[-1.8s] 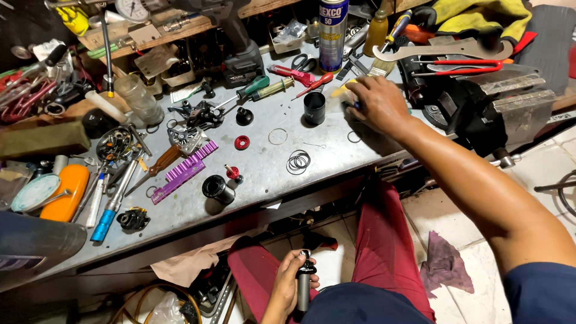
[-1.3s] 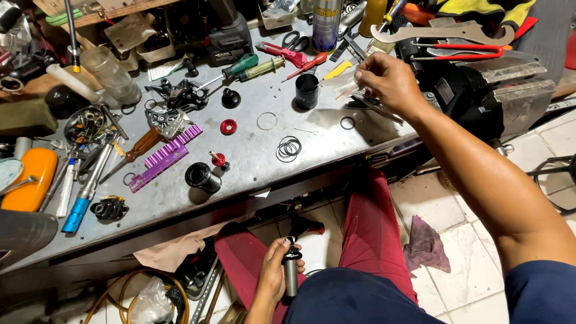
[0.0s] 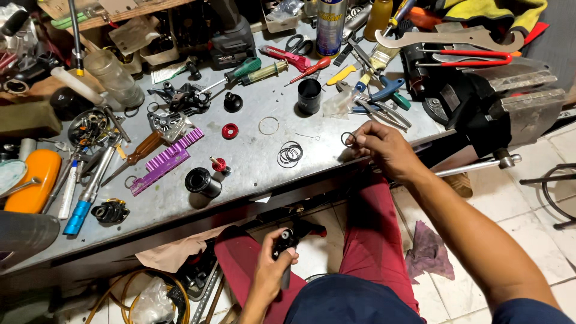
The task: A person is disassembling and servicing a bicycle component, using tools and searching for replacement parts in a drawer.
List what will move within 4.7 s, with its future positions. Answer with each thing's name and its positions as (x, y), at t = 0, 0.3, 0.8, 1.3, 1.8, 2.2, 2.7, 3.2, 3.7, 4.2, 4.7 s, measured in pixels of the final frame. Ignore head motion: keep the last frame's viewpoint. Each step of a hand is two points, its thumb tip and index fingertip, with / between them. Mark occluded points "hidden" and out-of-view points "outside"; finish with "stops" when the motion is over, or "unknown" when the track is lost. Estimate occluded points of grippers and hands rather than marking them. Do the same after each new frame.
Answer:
bicycle rear shock body with gold fittings: (284, 252) (280, 215) (267, 169) (258, 159) (256, 162) (250, 164) (235, 173) stops
single black O-ring: (348, 139) (353, 151) (356, 164) (357, 172) (344, 187) (334, 202) (332, 261) (321, 292) hidden hidden hidden
dark wooden parts drawer: (239, 218) (239, 218) (239, 218) (239, 218) (239, 218) (239, 218) (248, 221) (250, 234) (255, 258) (252, 271) (248, 289)
clear zip bag of small dark seals: hidden hidden hidden hidden hidden hidden hidden hidden hidden (206, 242) (211, 230)
left hand: (290, 248)/(286, 232) (287, 221)/(281, 196) (274, 179)/(263, 158) (273, 168)/(266, 152) (266, 173)/(268, 154) (272, 183)/(270, 161) (253, 227)/(252, 224) (258, 261)/(254, 252) outside unknown
right hand: (355, 140)/(355, 141) (365, 152)/(361, 152) (369, 164)/(364, 166) (368, 172)/(363, 173) (357, 183)/(349, 185) (343, 203)/(337, 197) (334, 254)/(329, 253) (327, 284)/(321, 288) (292, 298)/(289, 293) (289, 323)/(289, 322) (289, 320)/(288, 319)

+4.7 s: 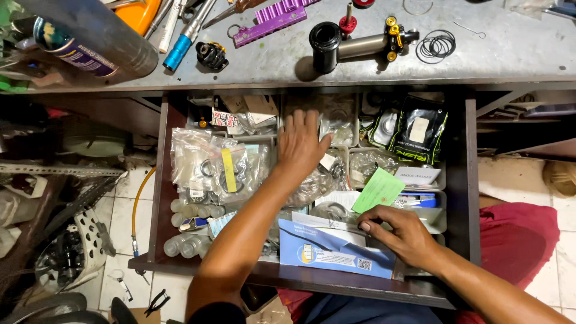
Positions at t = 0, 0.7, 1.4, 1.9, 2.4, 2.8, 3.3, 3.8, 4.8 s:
clear zip bag of small dark seals: (304, 112) (256, 119) (228, 124) (229, 121) (223, 125) stops
clear zip bag with a thick round black seal: hidden hidden hidden (344, 115) (332, 134) (297, 131) (269, 126) (252, 119) (269, 124)
left hand: (328, 139)/(316, 124) (243, 135)/(244, 131) (217, 134)/(205, 120) (232, 126)/(216, 108) (316, 140)/(323, 138) (287, 133)/(286, 132) (254, 126)/(252, 126) (236, 123)/(236, 125) (255, 125)/(255, 126)
right hand: (364, 226)/(360, 226) (376, 208)/(370, 208) (352, 133)/(360, 129) (351, 116)/(353, 116) (363, 147)/(363, 151) (340, 170)/(334, 167) (357, 125)/(354, 109) (344, 129)/(346, 122) (343, 117)/(347, 115)

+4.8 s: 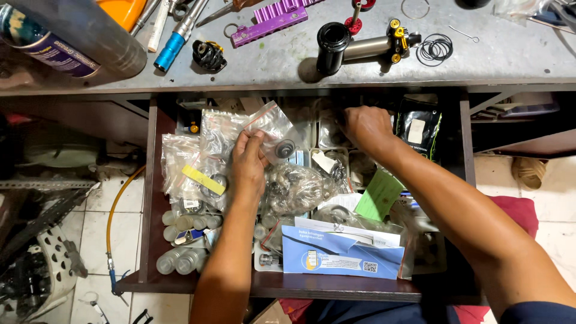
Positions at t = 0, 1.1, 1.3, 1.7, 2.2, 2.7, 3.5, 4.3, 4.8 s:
clear zip bag with a thick round black seal: (274, 131) (275, 133) (276, 133) (283, 135) (318, 153) (333, 139) hidden hidden hidden
left hand: (259, 132)/(259, 134) (264, 134)/(263, 136) (265, 133)/(265, 135) (275, 135)/(275, 137) (316, 155)/(316, 154) (334, 153)/(334, 145) stops
right hand: (343, 123)/(347, 120) (340, 128)/(352, 123) (336, 136)/(343, 132) (340, 127)/(360, 124) (342, 133)/(349, 127) (349, 126)/(352, 122) (351, 135)/(347, 128) (345, 133)/(346, 127) (339, 120)/(344, 116)

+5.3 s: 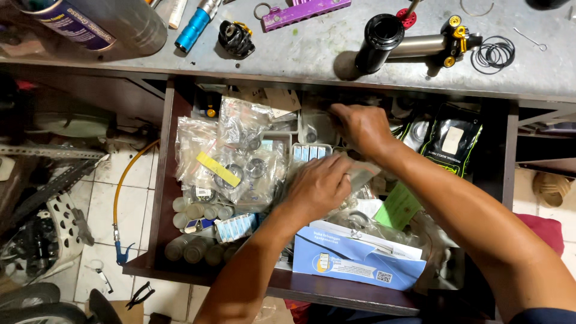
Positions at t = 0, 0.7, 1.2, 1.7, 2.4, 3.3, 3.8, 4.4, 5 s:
clear zip bag of thin black O-rings: hidden (324, 110) (324, 116) (328, 109) (363, 114) (450, 165) (441, 185) (421, 191) (415, 198)
left hand: (346, 178)/(345, 174) (328, 175)/(326, 164) (327, 174)/(325, 163) (326, 163)/(327, 153) (325, 160)/(323, 153) (323, 111)/(316, 110) (423, 193)/(417, 180) (407, 192)/(405, 186) (416, 185)/(409, 187)
right hand: (335, 124)/(338, 118) (342, 127)/(348, 124) (338, 127)/(342, 121) (336, 131)/(345, 131) (373, 103)/(375, 109) (480, 166)/(476, 168) (475, 178)/(469, 179) (450, 180)/(444, 184) (422, 196)/(423, 194)

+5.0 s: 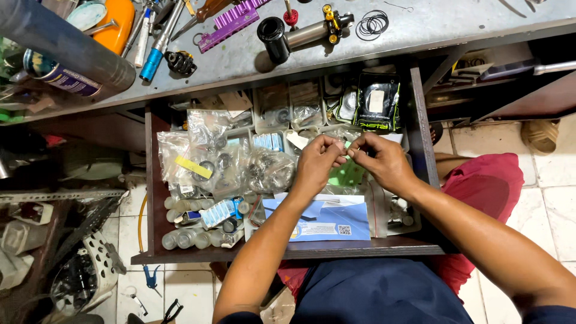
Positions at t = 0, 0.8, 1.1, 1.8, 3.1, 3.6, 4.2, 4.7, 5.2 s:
left hand: (342, 143)/(341, 147) (341, 147)/(342, 149) (339, 150)/(343, 151) (348, 153)/(345, 161) (341, 148)/(337, 148) (348, 146)/(342, 149) (340, 139)/(334, 142) (342, 146)/(341, 133) (340, 144)/(338, 137)
right hand: (349, 151)/(351, 149) (348, 157)/(350, 153) (347, 159)/(350, 153) (348, 155)/(349, 161) (366, 144)/(360, 144) (355, 146)/(359, 141) (354, 156)/(355, 150) (361, 139)/(361, 130) (354, 144)/(356, 139)

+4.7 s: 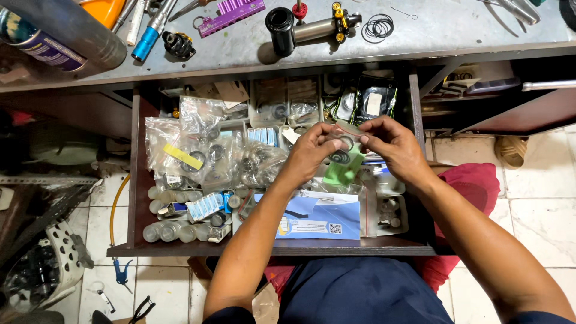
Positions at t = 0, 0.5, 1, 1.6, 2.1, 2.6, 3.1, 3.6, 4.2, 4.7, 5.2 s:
dark wooden parts drawer: (277, 166) (277, 166) (277, 166) (277, 166) (277, 166) (282, 173) (291, 155) (296, 142) (301, 117) (301, 98) (301, 73)
clear zip bag of thin black O-rings: (344, 146) (341, 151) (345, 156) (318, 126) (270, 116) hidden hidden hidden hidden hidden hidden
left hand: (343, 143)/(342, 130) (341, 141)/(339, 135) (346, 150)/(341, 148) (295, 129)/(298, 122) (260, 111)/(264, 112) (282, 108)/(270, 100) (286, 166)/(283, 147) (352, 194)/(351, 176) (363, 227)/(361, 210) (360, 230)/(356, 215) (369, 213)/(359, 209)
right hand: (361, 138)/(361, 130) (353, 143)/(356, 139) (349, 150)/(354, 149) (358, 140)/(356, 130) (413, 176)/(407, 166) (416, 240)/(418, 221) (428, 212)/(432, 198) (425, 176)/(426, 163) (418, 103)/(419, 88) (405, 94)/(432, 53) (407, 81)/(427, 50)

